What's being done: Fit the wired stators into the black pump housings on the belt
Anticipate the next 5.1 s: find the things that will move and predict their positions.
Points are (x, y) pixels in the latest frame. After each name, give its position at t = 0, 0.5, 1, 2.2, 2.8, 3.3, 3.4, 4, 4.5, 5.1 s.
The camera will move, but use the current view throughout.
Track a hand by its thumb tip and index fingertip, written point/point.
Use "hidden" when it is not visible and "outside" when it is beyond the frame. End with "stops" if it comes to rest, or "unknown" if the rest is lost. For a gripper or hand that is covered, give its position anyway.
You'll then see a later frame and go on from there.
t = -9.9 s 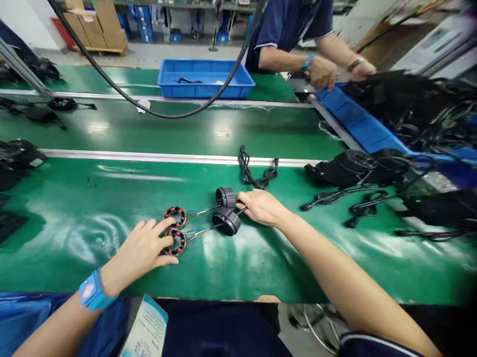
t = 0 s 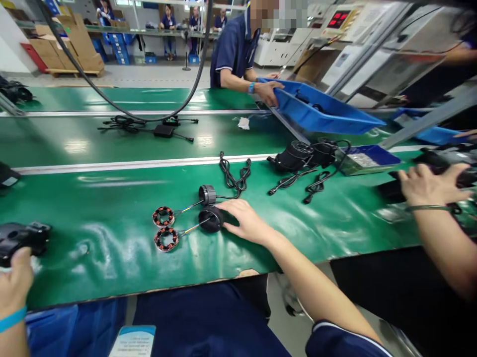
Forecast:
copper stator wired to black cap: (166, 239) (168, 244) (168, 244) (194, 270) (210, 240) (213, 244) (214, 243) (209, 237) (207, 227) (207, 224)
black pump housing: hidden hidden (67, 236) (151, 257) (200, 237) (205, 241) (205, 240) (205, 235) (204, 227) (206, 227)
right hand: (225, 221)/(216, 207) (222, 239)/(213, 234) (207, 222)/(200, 218) (202, 280)/(201, 279) (204, 255)/(209, 225) (210, 265)/(211, 230) (212, 269)/(210, 233) (202, 256)/(214, 224) (201, 259)/(207, 214) (196, 244)/(210, 210)

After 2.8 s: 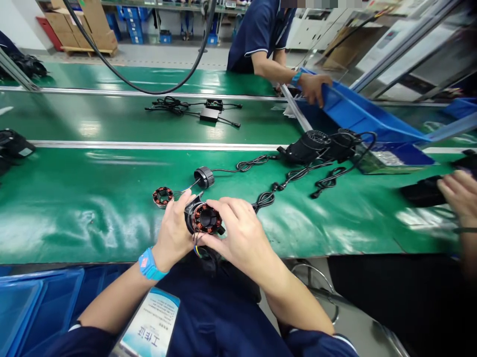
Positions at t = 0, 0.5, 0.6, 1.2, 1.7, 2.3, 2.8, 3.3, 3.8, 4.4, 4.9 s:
copper stator wired to black cap: (206, 219) (210, 223) (210, 222) (206, 216) (205, 207) (206, 205) (217, 211) (211, 208) (196, 201) (201, 221) (199, 225)
black pump housing: (197, 215) (202, 219) (202, 219) (202, 214) (202, 206) (204, 207) (214, 213) (208, 211) (195, 202) (196, 222) (200, 228)
left hand: (212, 239)/(188, 193) (216, 246)/(196, 192) (218, 247)/(198, 191) (211, 243)/(198, 186) (213, 234)/(196, 180) (217, 233)/(184, 173) (232, 253)/(187, 178) (221, 241)/(184, 184) (208, 211)/(192, 196) (210, 228)/(202, 222) (204, 239)/(194, 228)
right hand: (199, 233)/(207, 204) (204, 241)/(208, 209) (205, 245)/(207, 212) (197, 232)/(212, 204) (196, 235)/(207, 194) (193, 223)/(211, 192) (202, 225)/(224, 190) (196, 231)/(217, 194) (209, 294)/(201, 285) (218, 231)/(255, 189) (212, 208)/(211, 177)

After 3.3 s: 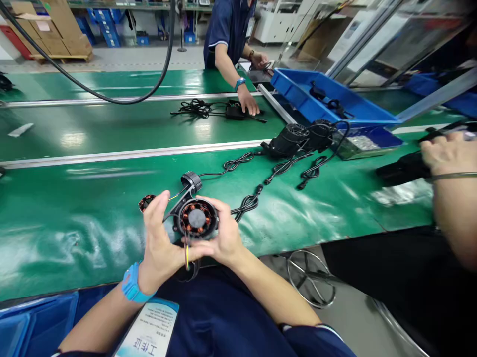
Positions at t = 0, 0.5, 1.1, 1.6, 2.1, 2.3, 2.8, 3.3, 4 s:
copper stator wired to black cap: (197, 218) (180, 213) (188, 234) (187, 236) (185, 228) (184, 228) (180, 226) (184, 228) (186, 235)
black pump housing: (195, 221) (179, 215) (185, 233) (189, 239) (186, 241) (183, 244) (179, 236) (187, 233) (195, 234)
left hand: (210, 251)/(164, 198) (194, 222)/(174, 210) (199, 238)/(190, 233) (195, 249)/(182, 240) (182, 253)/(181, 245) (171, 248)/(177, 241) (155, 223)/(160, 226) (193, 242)/(188, 202) (190, 240)/(191, 208)
right hand: (184, 243)/(202, 203) (200, 312)/(193, 300) (202, 245)/(237, 194) (197, 218)/(194, 186) (186, 232)/(171, 203) (184, 240)/(173, 208) (190, 253)/(168, 210) (202, 264)/(187, 195) (188, 237)/(186, 210)

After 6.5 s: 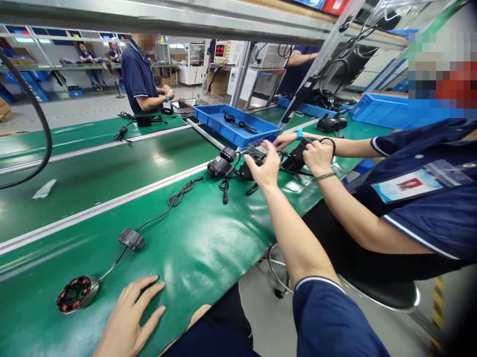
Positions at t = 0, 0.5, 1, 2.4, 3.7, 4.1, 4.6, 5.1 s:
assembled black pump with cord: (221, 164) (218, 164) (201, 177) (221, 166) (220, 162) (221, 160) stops
left hand: (160, 308)/(162, 286) (161, 309)/(163, 286) (204, 186)/(194, 158) (224, 166)/(220, 154) (219, 168)/(217, 148) (220, 167)/(218, 148) (219, 172)/(216, 162) (223, 168)/(222, 147)
right hand: (243, 156)/(262, 141) (210, 168)/(220, 153) (196, 188)/(195, 170) (221, 178)/(225, 163) (228, 169)/(232, 161) (229, 168)/(234, 160) (229, 169)/(234, 160) (224, 178)/(226, 172)

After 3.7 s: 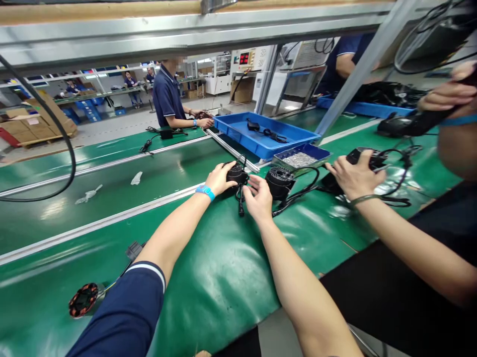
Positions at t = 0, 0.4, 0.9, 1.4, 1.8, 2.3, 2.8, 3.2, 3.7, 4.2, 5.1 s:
copper stator wired to black cap: (85, 299) (85, 299) (85, 299) (85, 299) (85, 299) (85, 299) (85, 299) (85, 299) (83, 297) (81, 294) (63, 314)
left hand: (235, 184)/(234, 162) (236, 183)/(234, 162) (235, 188)/(233, 177) (241, 183)/(240, 161) (229, 188)/(228, 167) (240, 184)/(234, 165) (238, 173)/(234, 166) (238, 172)/(235, 166) (226, 184)/(223, 171) (107, 291)/(102, 261) (55, 306)/(46, 289)
right hand: (244, 186)/(250, 177) (245, 186)/(252, 176) (245, 186)/(252, 177) (240, 195)/(243, 189) (245, 212)/(248, 211) (244, 201)/(252, 199) (250, 201)/(255, 200) (250, 196)/(254, 197) (242, 192)/(245, 196) (147, 265)/(133, 236) (84, 325)/(110, 306)

